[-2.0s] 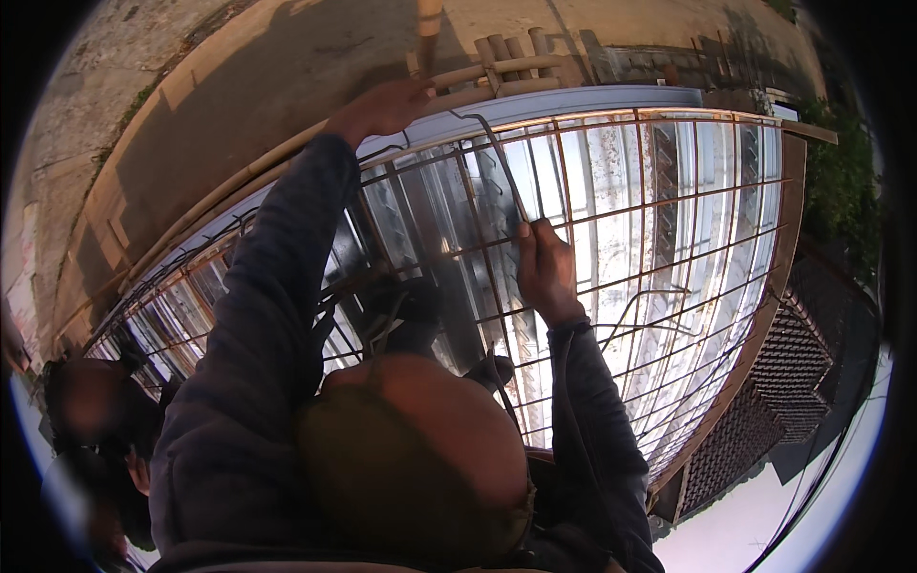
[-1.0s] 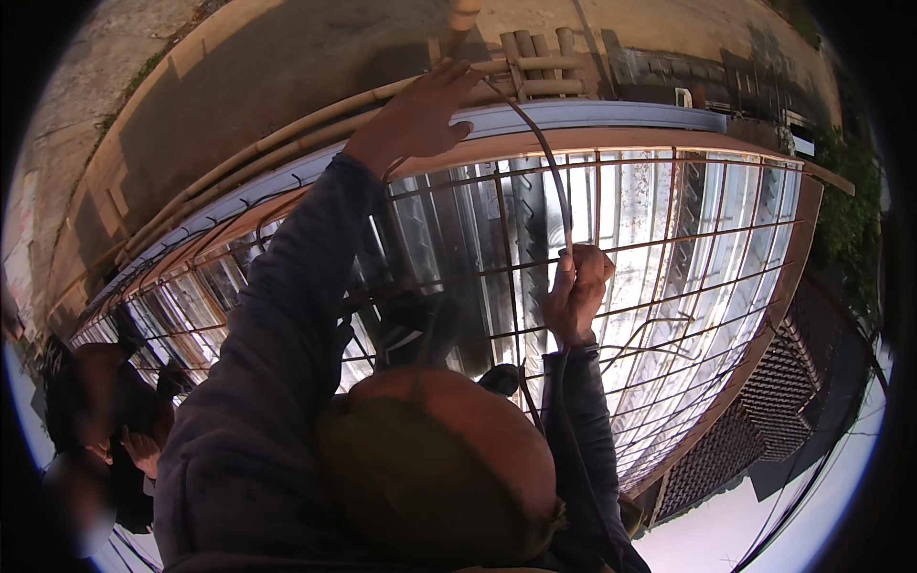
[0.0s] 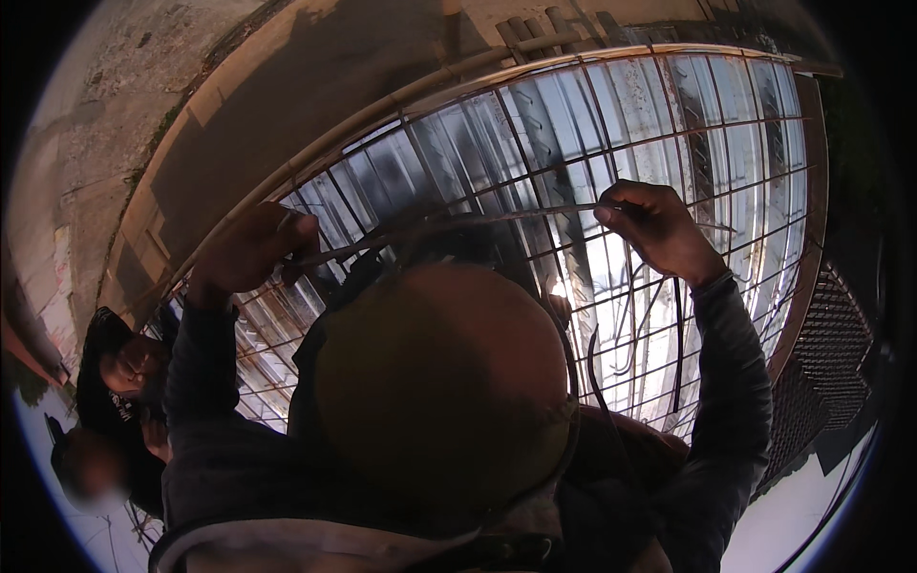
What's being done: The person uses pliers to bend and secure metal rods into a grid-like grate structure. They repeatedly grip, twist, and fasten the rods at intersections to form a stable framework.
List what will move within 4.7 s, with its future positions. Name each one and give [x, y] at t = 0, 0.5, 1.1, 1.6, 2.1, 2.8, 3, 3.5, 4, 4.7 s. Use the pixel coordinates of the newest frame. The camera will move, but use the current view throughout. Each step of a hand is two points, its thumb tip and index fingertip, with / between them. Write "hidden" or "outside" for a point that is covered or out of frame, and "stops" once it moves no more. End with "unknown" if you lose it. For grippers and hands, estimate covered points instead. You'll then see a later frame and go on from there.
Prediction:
bent steel rod with hooked end: [494, 218] [516, 260] [533, 251] [513, 86] [549, 262] [523, 86] [518, 85] [528, 93] [528, 102] [532, 106]
left hand: [312, 216]/[312, 237] [324, 246]/[317, 239] [295, 246]/[313, 265] [211, 246]/[188, 198] [347, 248]/[324, 234] [541, 204]/[535, 178] [542, 189]/[531, 166] [539, 167]/[530, 151] [532, 163]/[517, 157] [542, 171]/[531, 159]
right hand: [606, 211]/[610, 200] [579, 250]/[606, 272] [573, 244]/[598, 265] [628, 172]/[631, 211] [602, 269]/[583, 289] [524, 98]/[526, 90] [520, 95]/[523, 86] [521, 92]/[520, 76] [517, 103]/[519, 77] [529, 119]/[525, 82]

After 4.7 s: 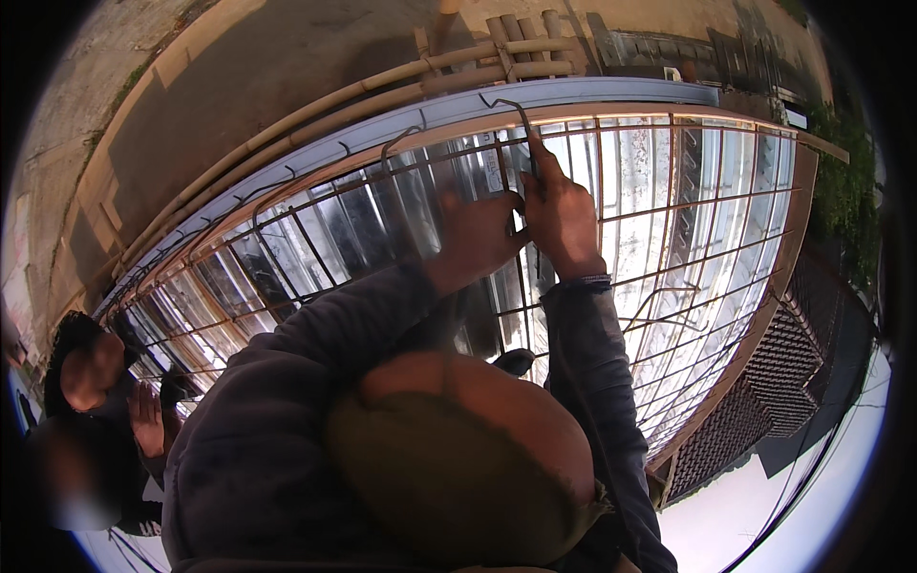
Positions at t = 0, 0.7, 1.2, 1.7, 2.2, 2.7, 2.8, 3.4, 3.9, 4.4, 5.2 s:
bent steel rod with hooked end: [534, 162] [535, 162] [536, 161] [583, 138] [737, 339] [700, 368] [697, 358] [589, 360] [616, 367] [583, 367] [534, 165]
left hand: [530, 233]/[519, 216] [526, 235]/[517, 211] [526, 243]/[524, 227] [512, 212]/[499, 170] [619, 329]/[521, 350] [532, 351]/[481, 320] [492, 336]/[436, 310] [343, 395]/[351, 393] [379, 454]/[391, 452] [368, 434]/[367, 437] [492, 256]/[497, 228]
right hand: [528, 179]/[533, 137] [532, 184]/[536, 145] [532, 188]/[547, 156] [594, 197]/[584, 191] [753, 412]/[730, 402] [727, 407]/[695, 419] [722, 407]/[693, 403] [679, 433]/[640, 436] [681, 418]/[649, 445] [669, 419]/[635, 441] [536, 181]/[539, 187]

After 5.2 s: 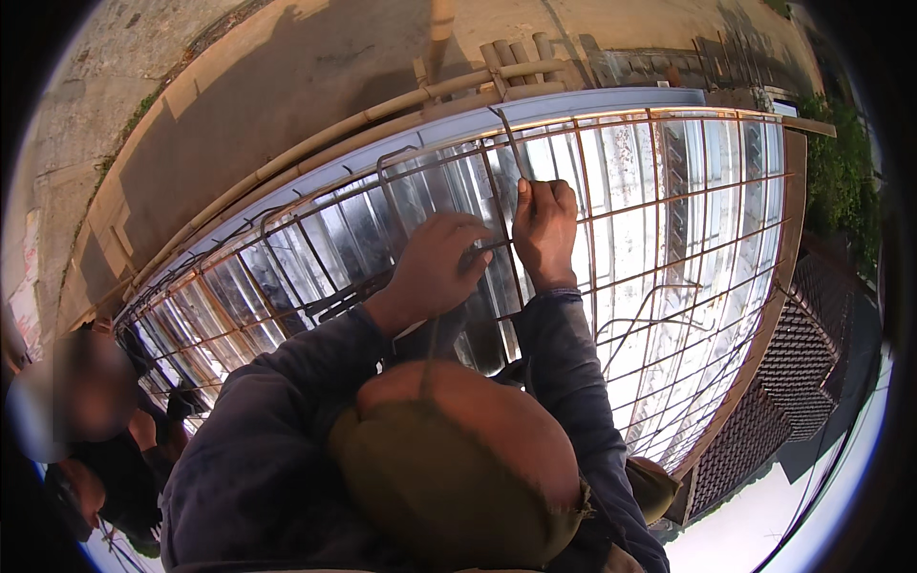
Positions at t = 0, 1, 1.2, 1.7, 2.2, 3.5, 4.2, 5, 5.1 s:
bent steel rod with hooked end: [520, 168] [531, 160] [535, 158] [539, 262] [511, 362] [517, 314] [520, 162] [522, 162] [522, 176]
left hand: [485, 253]/[488, 227] [511, 222]/[493, 198] [487, 196]/[477, 176] [448, 101]/[433, 104] [394, 308]/[345, 283] [382, 261]/[362, 228] [526, 245]/[513, 244] [515, 145]/[500, 105] [517, 150]/[503, 113]
right hand: [523, 181]/[528, 188] [532, 169]/[530, 182] [534, 173]/[533, 190] [643, 350]/[668, 315] [571, 396]/[602, 383] [599, 385]/[625, 386] [509, 145]/[515, 132] [514, 169]/[518, 141] [520, 190]/[526, 159]

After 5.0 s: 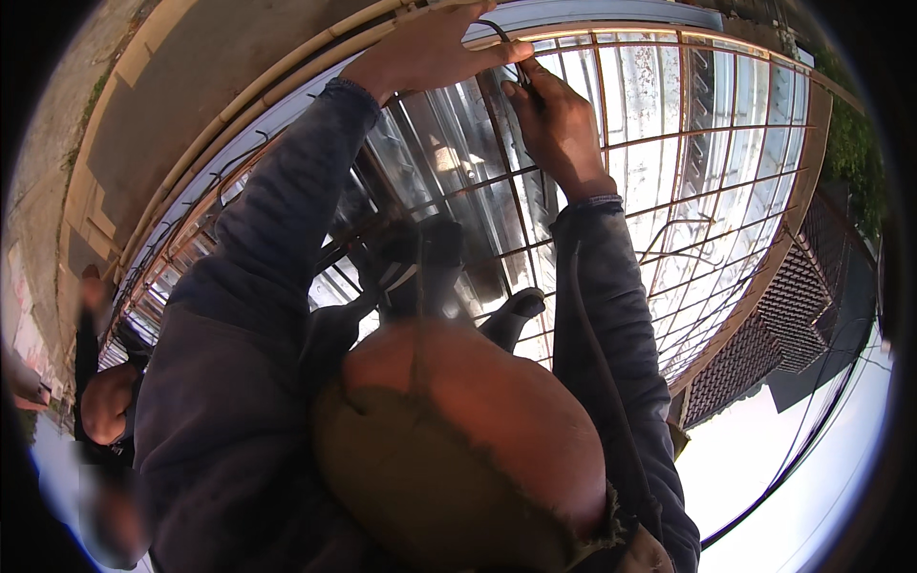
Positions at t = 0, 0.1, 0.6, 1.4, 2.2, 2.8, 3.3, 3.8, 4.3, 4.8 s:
bent steel rod with hooked end: [524, 82] [524, 98] [532, 74] [525, 116] [523, 101] [515, 98] [481, 49] [513, 97] [521, 105] [513, 90]
left hand: [516, 63]/[492, 14] [517, 67]/[496, 21] [516, 3]/outside [520, 51]/[506, 23] [488, 18]/[493, 24] [477, 21]/[485, 21] outside [471, 27]/[487, 22] [483, 32]/[495, 38] [478, 27]/[491, 28]
right hand: [515, 91]/[519, 57] [523, 116]/[529, 78] [524, 101]/[532, 94] [533, 190]/[540, 175] [537, 174]/[532, 176] [533, 178]/[526, 172] [572, 190]/[583, 176] [532, 179]/[538, 166] [539, 172]/[541, 157] [529, 162]/[536, 131]

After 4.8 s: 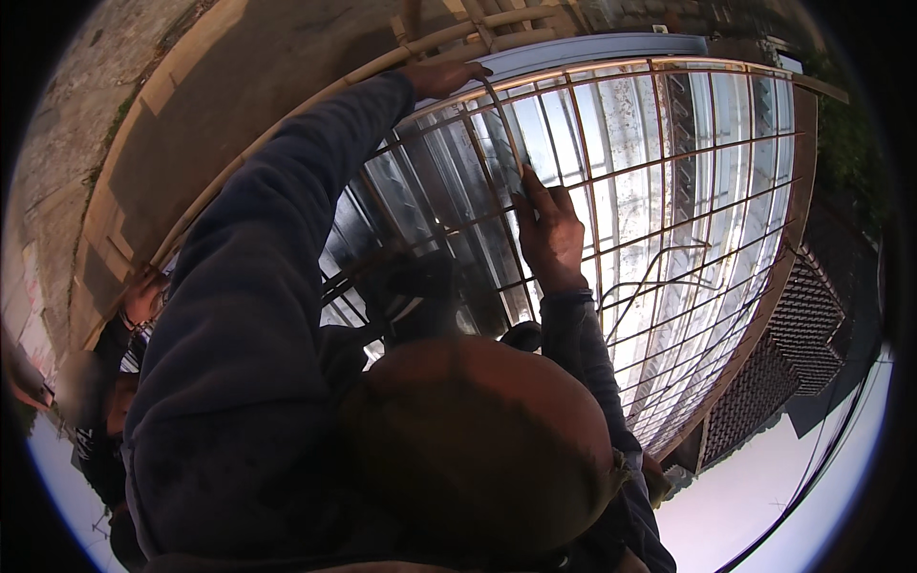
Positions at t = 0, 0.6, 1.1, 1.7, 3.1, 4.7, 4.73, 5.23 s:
bent steel rod with hooked end: [509, 136] [524, 136] [514, 122] [501, 88] [492, 155] [500, 134] stops
left hand: [478, 77]/[490, 78] [488, 79]/[484, 80] [474, 50]/[469, 50] [505, 109]/[492, 70] [492, 89]/[484, 53] [486, 73]/[497, 63] [487, 74]/[497, 63] [483, 77]/[486, 65]
right hand: [522, 201]/[527, 172] [517, 162]/[528, 129] [515, 145]/[516, 119] [581, 194]/[578, 182] [505, 226]/[502, 216] [511, 187]/[525, 185] [511, 183]/[525, 181] [513, 170]/[518, 170]

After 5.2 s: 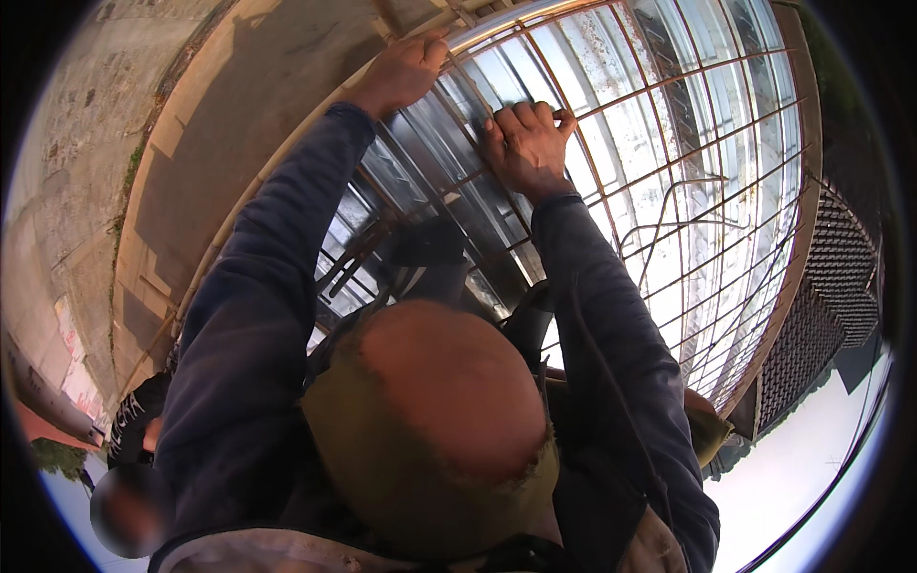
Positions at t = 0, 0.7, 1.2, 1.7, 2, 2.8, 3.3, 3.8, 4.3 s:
bent steel rod with hooked end: [470, 89] [455, 126] [467, 110] [488, 101] [483, 88] [777, 148] [661, 216] [653, 322] [617, 317]
left hand: [442, 45]/[447, 35] [479, 62]/[455, 36] [464, 51]/[456, 31] [440, 44]/[452, 39] [448, 55]/[453, 35] [539, 82]/[518, 66] [386, 227]/[369, 218] [321, 458]/[338, 430] [343, 477]/[376, 444]
right hand: [493, 124]/[500, 125] [559, 132]/[556, 122] [486, 179]/[493, 159] [523, 170]/[524, 152] [502, 130]/[505, 116] [776, 275]/[758, 275] [714, 266]/[697, 269] [812, 260]/[771, 283] [770, 252]/[738, 273]

